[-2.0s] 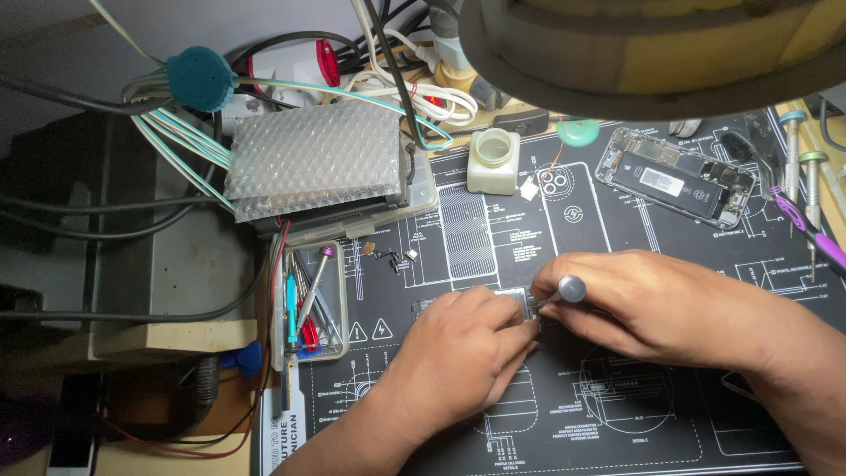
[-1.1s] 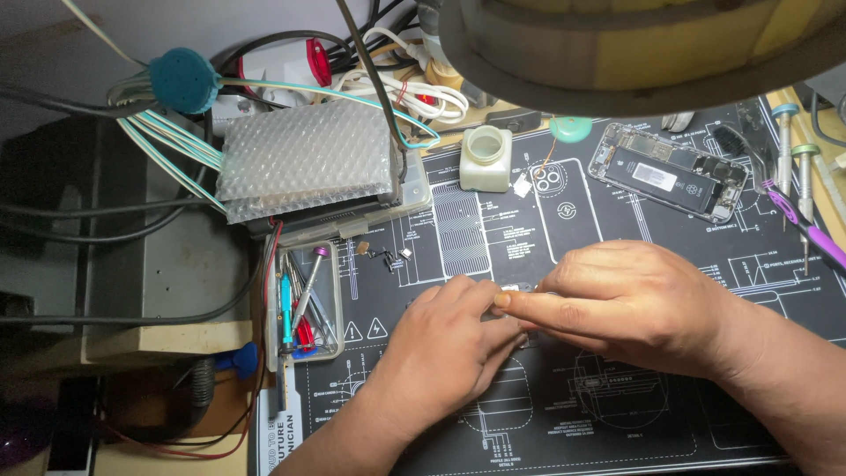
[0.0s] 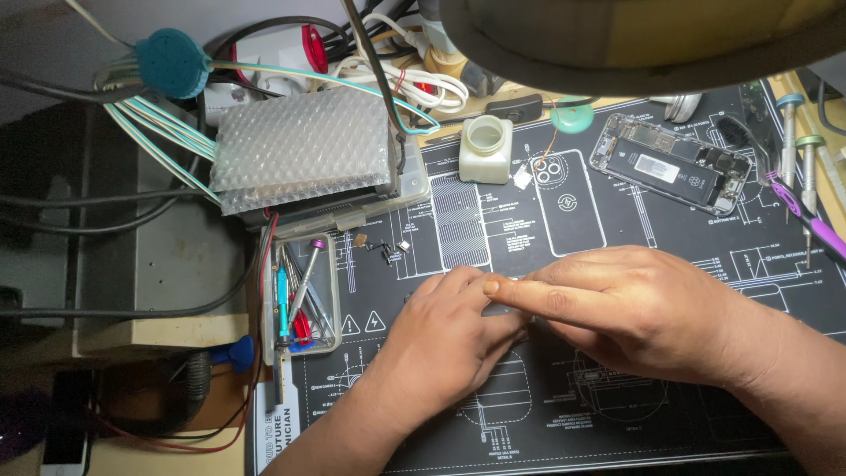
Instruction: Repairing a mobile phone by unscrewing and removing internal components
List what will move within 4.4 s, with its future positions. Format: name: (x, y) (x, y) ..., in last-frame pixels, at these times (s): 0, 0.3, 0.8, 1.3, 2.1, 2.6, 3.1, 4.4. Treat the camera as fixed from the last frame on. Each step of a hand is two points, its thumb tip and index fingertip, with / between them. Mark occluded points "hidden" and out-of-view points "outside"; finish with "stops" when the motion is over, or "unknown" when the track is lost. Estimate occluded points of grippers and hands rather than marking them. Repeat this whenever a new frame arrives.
silver precision screwdriver with black cap: hidden hidden (612, 207) (568, 215) (517, 225) (534, 217) (561, 215) (572, 290)
left hand: (526, 333)/(519, 325) (527, 333)/(522, 322) (496, 317)/(523, 304) (494, 344)/(519, 327) (493, 343)/(499, 346) (491, 346)/(501, 342) (490, 346)/(500, 342) (496, 333)/(512, 318)
right hand: (544, 310)/(498, 286) (541, 306)/(499, 285) (585, 231)/(590, 216) (546, 233)/(548, 219) (509, 236)/(498, 218) (526, 228)/(516, 211) (547, 226)/(537, 207) (555, 310)/(562, 306)

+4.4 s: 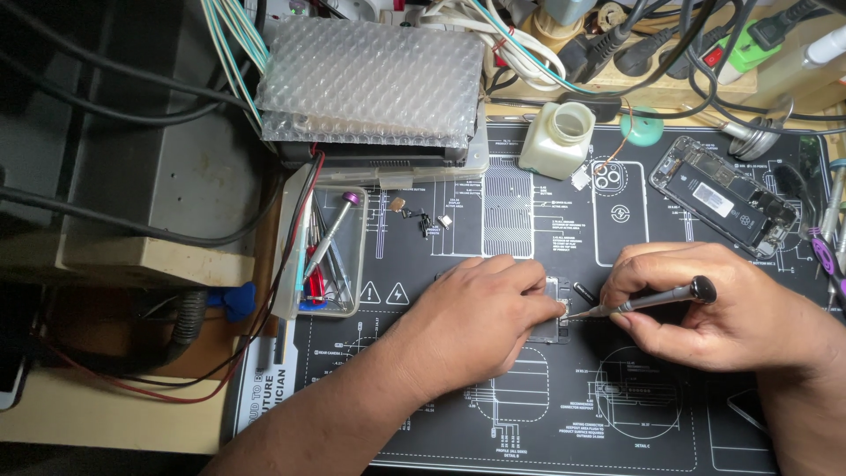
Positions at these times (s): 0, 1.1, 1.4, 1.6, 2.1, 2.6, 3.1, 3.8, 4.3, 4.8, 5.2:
silver precision screwdriver with black cap: (638, 303) (620, 337) (607, 331) (578, 325) (583, 320) (596, 323) (601, 317) (604, 321) (601, 316) (584, 318) (584, 320)
left hand: (528, 330)/(548, 318) (533, 326)/(546, 318) (528, 322)/(543, 315) (531, 323)/(544, 319) (527, 321)/(544, 314) (541, 321)/(555, 316) stops
right hand: (618, 319)/(620, 317) (605, 356)/(584, 333) (599, 349)/(578, 294) (589, 347)/(573, 318) (624, 341)/(588, 313) (607, 349)/(585, 295) (598, 330)/(590, 283) (595, 335)/(593, 290) (615, 332)/(598, 286) (589, 341)/(581, 306) (593, 342)/(582, 306)

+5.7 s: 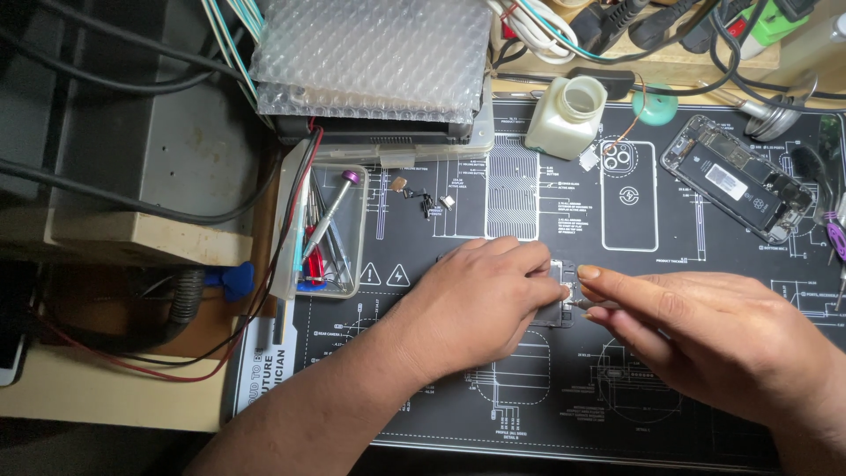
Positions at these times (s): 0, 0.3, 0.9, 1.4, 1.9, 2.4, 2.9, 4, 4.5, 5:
silver precision screwdriver with black cap: (598, 304) (593, 305) (600, 304) (598, 306) (660, 298) (632, 217) (611, 202) (588, 213) (668, 215) (622, 231)
left hand: (543, 300)/(538, 308) (539, 303)/(542, 306) (533, 304)/(566, 303) (520, 303)/(547, 305) (523, 297)/(539, 295) (543, 320)/(549, 317) (547, 321)/(549, 319) (551, 319)/(546, 322) (538, 303)/(517, 304) (546, 315)/(551, 307)
right hand: (607, 320)/(589, 277) (598, 330)/(584, 288) (617, 326)/(591, 276) (605, 328)/(586, 282) (633, 316)/(704, 214) (601, 234)/(599, 210) (580, 207)/(581, 189) (565, 217)/(558, 201) (646, 214)/(658, 225) (610, 233)/(614, 240)

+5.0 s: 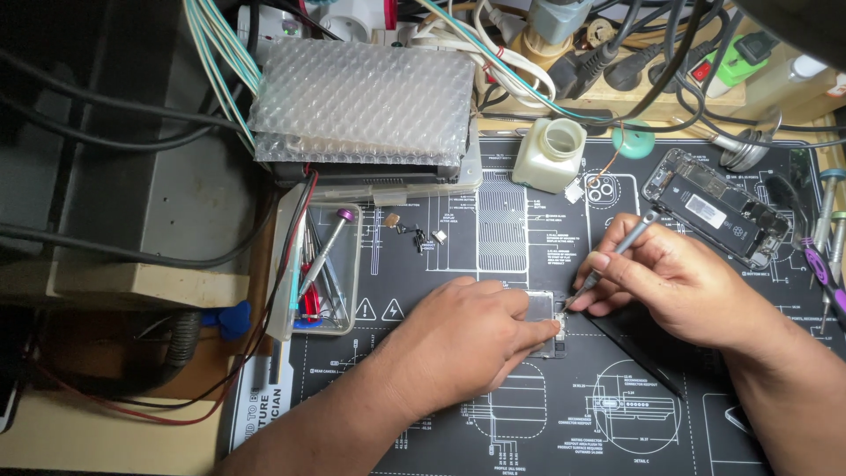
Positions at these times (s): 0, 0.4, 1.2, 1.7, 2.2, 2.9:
silver precision screwdriver with black cap: (609, 260) (606, 262) (611, 264) (610, 323) (583, 320) (577, 321)
left hand: (540, 345)/(545, 337) (539, 344)/(541, 339) (538, 346)/(547, 338) (534, 346)/(545, 339) (533, 341)/(519, 349) (539, 343)/(538, 340)
right hand: (599, 263)/(603, 268) (592, 263)/(595, 276) (594, 271)/(593, 286) (588, 340)/(580, 318) (592, 345)/(586, 298) (581, 335)/(580, 308)

